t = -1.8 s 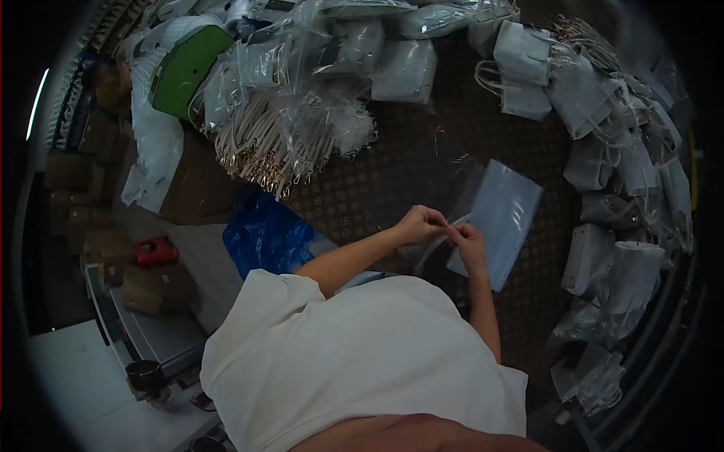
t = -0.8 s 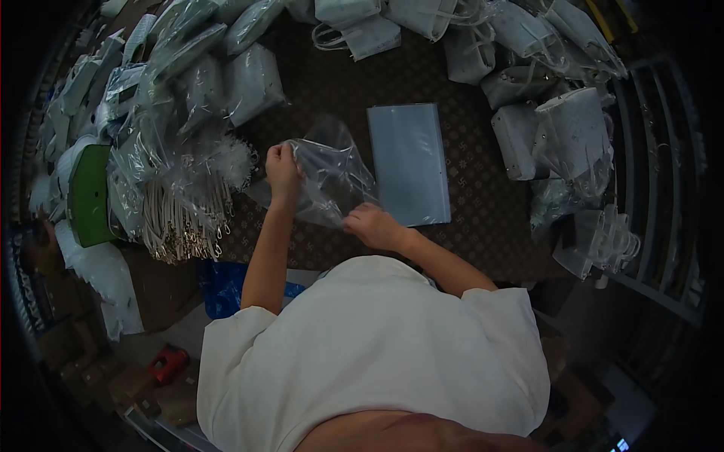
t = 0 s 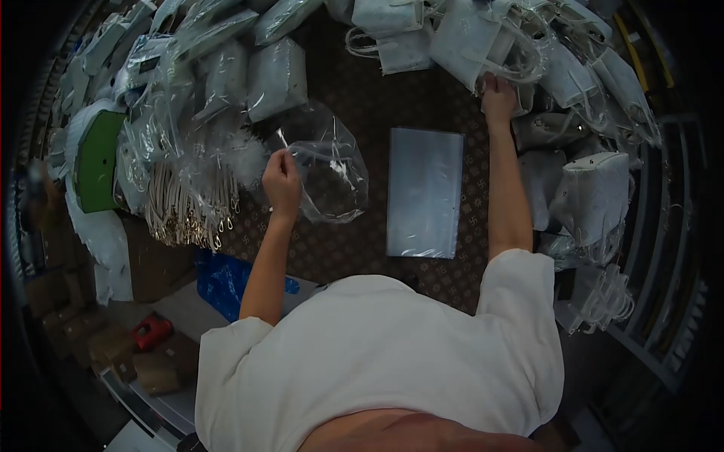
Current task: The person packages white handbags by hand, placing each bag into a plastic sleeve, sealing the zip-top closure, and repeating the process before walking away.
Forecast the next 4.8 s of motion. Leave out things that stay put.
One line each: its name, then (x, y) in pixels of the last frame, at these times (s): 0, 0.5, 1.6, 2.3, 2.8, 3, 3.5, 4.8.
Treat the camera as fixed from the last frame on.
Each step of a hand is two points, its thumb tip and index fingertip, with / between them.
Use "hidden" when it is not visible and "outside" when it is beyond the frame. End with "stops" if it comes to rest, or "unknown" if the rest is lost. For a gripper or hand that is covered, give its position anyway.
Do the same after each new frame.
white handbag: (467, 44) (369, 253) (338, 209) (318, 211) (338, 260) (337, 259) (316, 301) (321, 291)
clear zip-top plastic sleeve: (320, 164) (310, 165) (298, 184) (294, 180) (337, 227) (339, 237) (309, 276) (313, 276)
left hand: (289, 153)/(288, 153) (295, 140)/(294, 141) (326, 248)/(323, 240) (290, 239)/(282, 237) (306, 287)/(303, 286) (314, 301)/(310, 302) (200, 269)/(203, 263) (226, 266)/(220, 248)
right hand: (485, 73)/(485, 79) (422, 260)/(418, 269) (352, 248)/(349, 246) (352, 162)/(353, 159) (409, 273)/(406, 271) (407, 288)/(406, 285) (406, 258)/(412, 252) (392, 255)/(392, 257)

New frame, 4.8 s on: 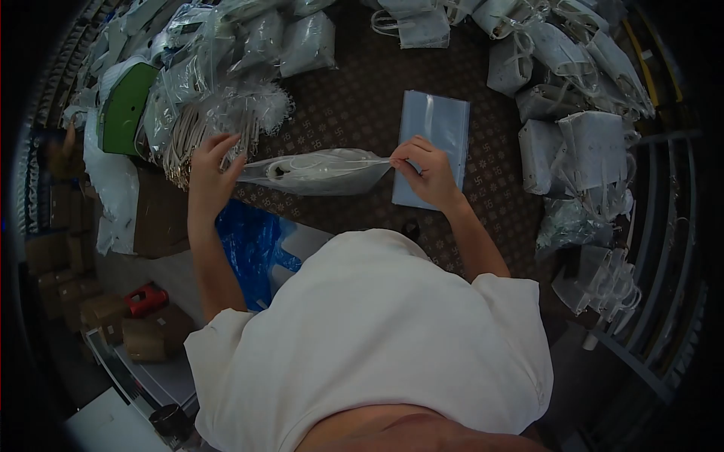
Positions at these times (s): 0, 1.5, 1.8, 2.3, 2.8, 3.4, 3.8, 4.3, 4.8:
white handbag: (326, 173) (314, 172) (317, 172) (304, 127) (201, 42) hidden hidden hidden hidden
clear zip-top plastic sleeve: (320, 172) (311, 168) (316, 166) (293, 109) (202, 37) hidden hidden hidden hidden
clear zip-top plastic sleeve: hidden hidden hidden hidden hidden (318, 98) (361, 155) (344, 140) (345, 145)
left hand: (239, 157)/(239, 139) (234, 179)/(238, 172) (243, 177)/(238, 160) (254, 109)/(259, 108) (180, 53)/(182, 57) (308, 95)/(305, 86) (371, 161)/(363, 137) (381, 164)/(376, 150) (364, 158)/(364, 157)
right hand: (396, 162)/(396, 161) (405, 137)/(407, 136) (413, 134)/(412, 135) (446, 173)/(457, 164) (434, 183)/(436, 174) (369, 145)/(368, 132) (409, 149)/(410, 153) (382, 162)/(384, 171) (380, 160)/(381, 175)

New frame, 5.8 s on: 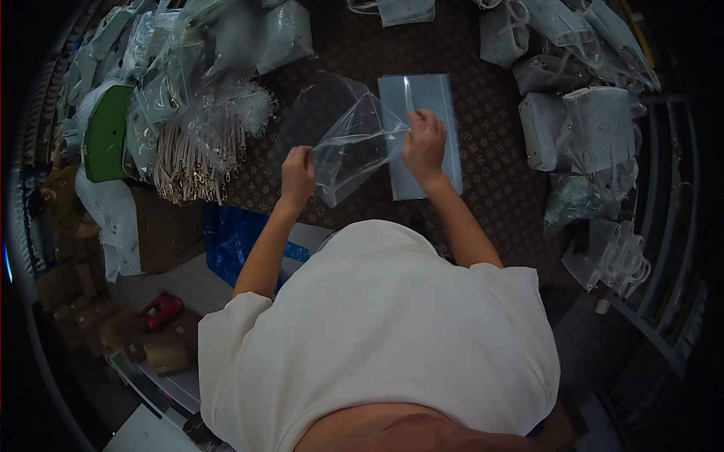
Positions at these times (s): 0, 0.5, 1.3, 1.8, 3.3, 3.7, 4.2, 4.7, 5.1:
white handbag: outside outside (410, 44) (358, 163) (348, 128) (329, 143) (342, 168) (328, 176) (304, 174)
clear zip-top plastic sleeve: (343, 138) (341, 100) (321, 106) (294, 99) (289, 115) (297, 115) (319, 130) (333, 165) (303, 165)
left hand: (313, 155)/(313, 149) (293, 90)/(295, 96) (295, 96)/(294, 100) (324, 96)/(319, 97) (304, 151)/(297, 143) (298, 172)/(291, 165) (304, 200)/(300, 197) (310, 222)/(304, 221) (216, 185)/(217, 181)
right hand: (405, 130)/(413, 114) (402, 64)/(402, 60) (460, 71)/(452, 67) (400, 159)/(393, 163) (366, 164)/(358, 162) (340, 163)/(339, 171) (394, 143)/(389, 139) (406, 164)/(409, 163) (390, 123)/(394, 124)

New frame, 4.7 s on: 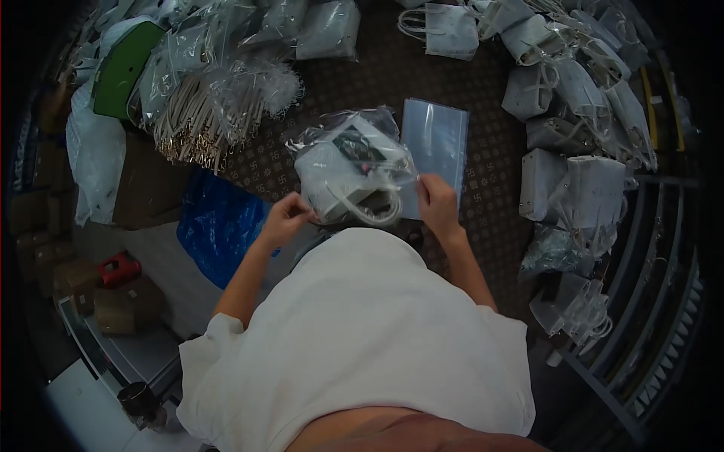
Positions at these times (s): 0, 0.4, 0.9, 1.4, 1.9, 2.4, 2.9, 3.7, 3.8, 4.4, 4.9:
white handbag: (348, 173) (339, 160) (346, 157) (378, 167) (364, 152) (349, 154) (352, 150) (213, 4) hidden hidden hidden
clear zip-top plastic sleeve: (351, 165) (335, 155) (338, 149) (313, 139) (365, 142) (343, 145) (356, 139) (212, 2) hidden hidden hidden
clear zip-top plastic sleeve: hidden hidden hidden hidden hidden hidden hidden hidden (430, 157) (393, 144) (410, 155)
left hand: (311, 214)/(306, 211) (235, 148)/(238, 145) (221, 127)/(227, 122) (419, 147)/(424, 137) (285, 119)/(288, 113) (234, 127)/(239, 123) (321, 165)/(320, 130) (193, 11)/(195, 12) (252, 13)/(250, 10) (374, 148)/(376, 142) (404, 181)/(406, 159)
right hand: (419, 183)/(422, 182) (427, 141)/(428, 143) (435, 134)/(437, 132) (436, 142)/(439, 142) (451, 132)/(454, 133) (449, 128)/(451, 129) (466, 128)/(464, 118) (438, 193)/(451, 184) (433, 192)/(440, 183) (395, 145)/(397, 147) (449, 163)/(446, 168)

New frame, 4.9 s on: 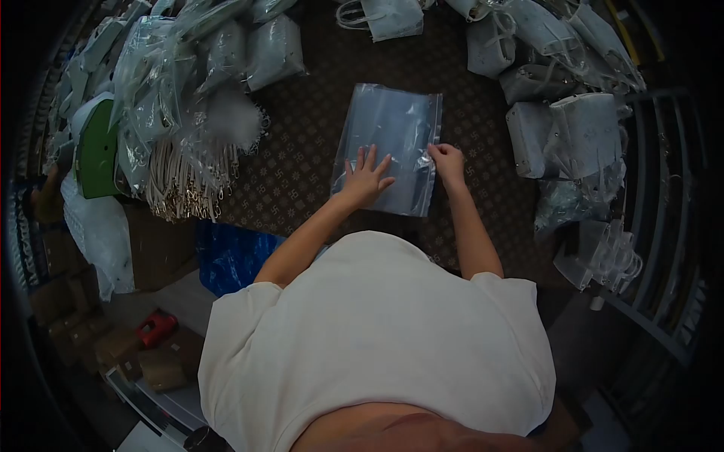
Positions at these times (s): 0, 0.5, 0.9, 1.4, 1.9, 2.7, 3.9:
white handbag: (394, 17) (394, 17) (394, 17) (394, 17) (394, 17) (405, 85) (357, 140)
clear zip-top plastic sleeve: (388, 149) (360, 149) (342, 151) (355, 144) (346, 75) (314, 132) (307, 140)
stack of bluish plastic sleeves: (396, 150) (382, 145) stops
left hand: (389, 178)/(386, 155) (380, 174)/(379, 162) (307, 125)/(309, 128) (321, 131)/(319, 132) (291, 63)/(287, 66) (303, 115)/(303, 119) (323, 182)/(315, 172)
right hand: (430, 146)/(429, 151) (372, 162)/(372, 167) (378, 191)/(384, 193) (392, 134)/(397, 116) (404, 47)/(409, 35) (448, 91)/(441, 81) (385, 166)/(383, 157)

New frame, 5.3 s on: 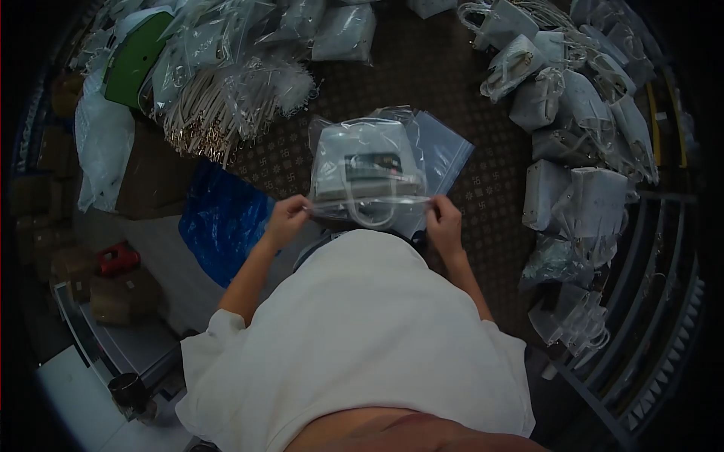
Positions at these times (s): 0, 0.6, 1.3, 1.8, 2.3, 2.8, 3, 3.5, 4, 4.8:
white handbag: (366, 165) (357, 141) (380, 160) (378, 147) (354, 141) (348, 108) (264, 7) hidden hidden hidden
clear zip-top plastic sleeve: (366, 164) (347, 135) (332, 133) (374, 138) (352, 134) (337, 79) (259, 5) hidden hidden hidden
clear zip-top plastic sleeve: hidden hidden hidden hidden hidden hidden hidden (429, 174) (378, 116) (370, 144)
left hand: (309, 213)/(311, 211) (246, 120)/(255, 119) (407, 135)/(412, 116) (378, 120)/(382, 114) (249, 122)/(247, 108) (304, 78)/(304, 79) (193, 28)/(195, 28) (430, 192)/(422, 176) (339, 95)/(346, 94) (391, 171)/(394, 149)
right hand: (430, 208)/(430, 204) (443, 145)/(443, 126) (436, 142)/(433, 136) (443, 134)/(444, 134) (456, 121)/(454, 120) (458, 185)/(457, 184) (459, 206)/(464, 209) (453, 193)/(457, 199) (453, 183)/(449, 184) (409, 176)/(411, 184)

